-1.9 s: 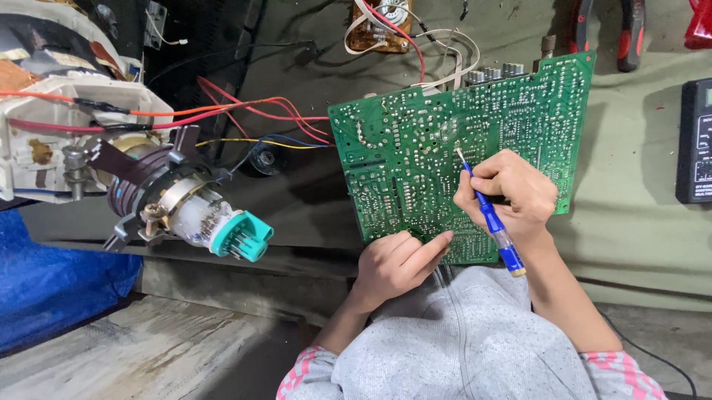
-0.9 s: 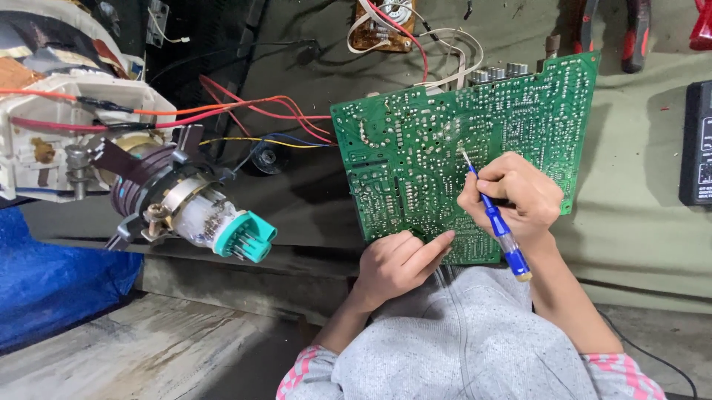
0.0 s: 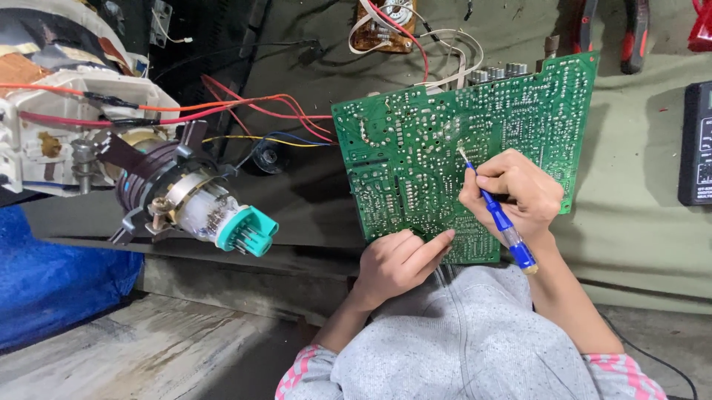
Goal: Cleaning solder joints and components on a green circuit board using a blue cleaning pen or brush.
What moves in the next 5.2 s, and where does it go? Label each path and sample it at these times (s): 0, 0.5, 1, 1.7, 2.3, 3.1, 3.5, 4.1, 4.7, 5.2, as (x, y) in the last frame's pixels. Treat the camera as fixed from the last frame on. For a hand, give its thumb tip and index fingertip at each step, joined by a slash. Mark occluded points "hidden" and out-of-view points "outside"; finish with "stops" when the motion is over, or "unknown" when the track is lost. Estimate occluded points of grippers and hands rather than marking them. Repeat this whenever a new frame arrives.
right hand: (470, 165)/(481, 191) (469, 165)/(481, 190) (468, 164)/(481, 189) (472, 159)/(482, 183) stops

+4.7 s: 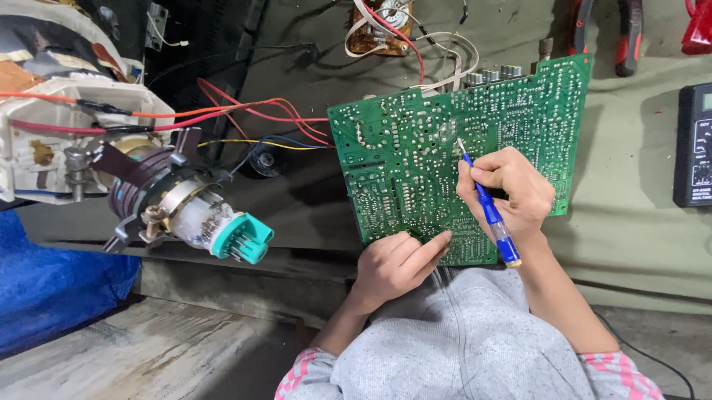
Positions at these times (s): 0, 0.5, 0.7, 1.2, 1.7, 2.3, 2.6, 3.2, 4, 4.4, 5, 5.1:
blue tester screwdriver: (488, 207) (487, 209) (488, 206) (489, 209) (490, 210) (489, 209) (489, 209) (487, 212) (480, 213) (536, 207) (545, 230) (551, 224)
left hand: (437, 249)/(452, 234) (438, 248)/(453, 233) (439, 248)/(454, 233) (440, 246)/(456, 232) (440, 248)/(456, 232) (440, 247)/(453, 232) (440, 247)/(453, 232) (439, 247)/(454, 232) (440, 253)/(451, 239) (435, 264)/(446, 253) (408, 280)/(423, 270) (392, 276)/(409, 266)
right hand: (466, 159)/(474, 182) (470, 159)/(476, 184) (469, 158)/(476, 183) (469, 159)/(478, 185) (469, 161)/(476, 186) (469, 163)/(477, 187) (467, 162)/(475, 187) (469, 162)/(477, 186) (464, 167)/(472, 194) (505, 154)/(523, 181) (543, 182)/(500, 200) (556, 178)/(507, 198)

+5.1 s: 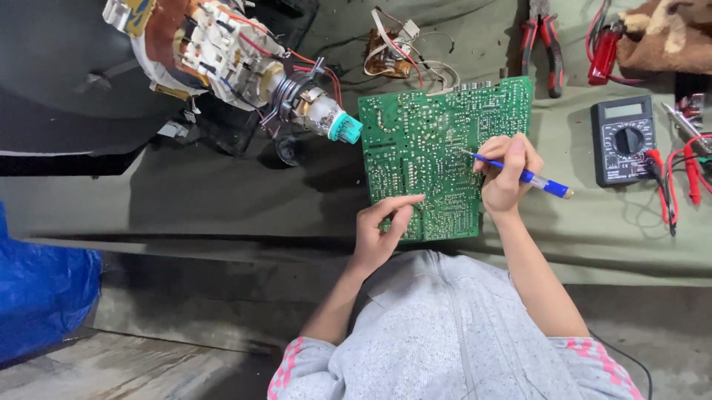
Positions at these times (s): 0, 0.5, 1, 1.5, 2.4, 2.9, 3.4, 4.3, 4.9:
blue tester screwdriver: (520, 173) (520, 169) (514, 167) (478, 174) (474, 170) (472, 169) (471, 168) (473, 167) (475, 163)
left hand: (411, 207)/(425, 196) (431, 174)/(425, 144) (451, 178)/(426, 129) (438, 183)/(425, 173) (432, 175)/(424, 174) (432, 174)/(425, 173) (432, 174)/(425, 174) (432, 173)/(425, 175) (438, 171)/(425, 175)
right hand: (520, 138)/(488, 160) (512, 131)/(495, 152) (485, 138)/(495, 155) (461, 146)/(471, 157) (459, 141)/(462, 154) (459, 140)/(462, 152) (459, 137)/(462, 151) (459, 136)/(464, 151) (459, 135)/(474, 150)

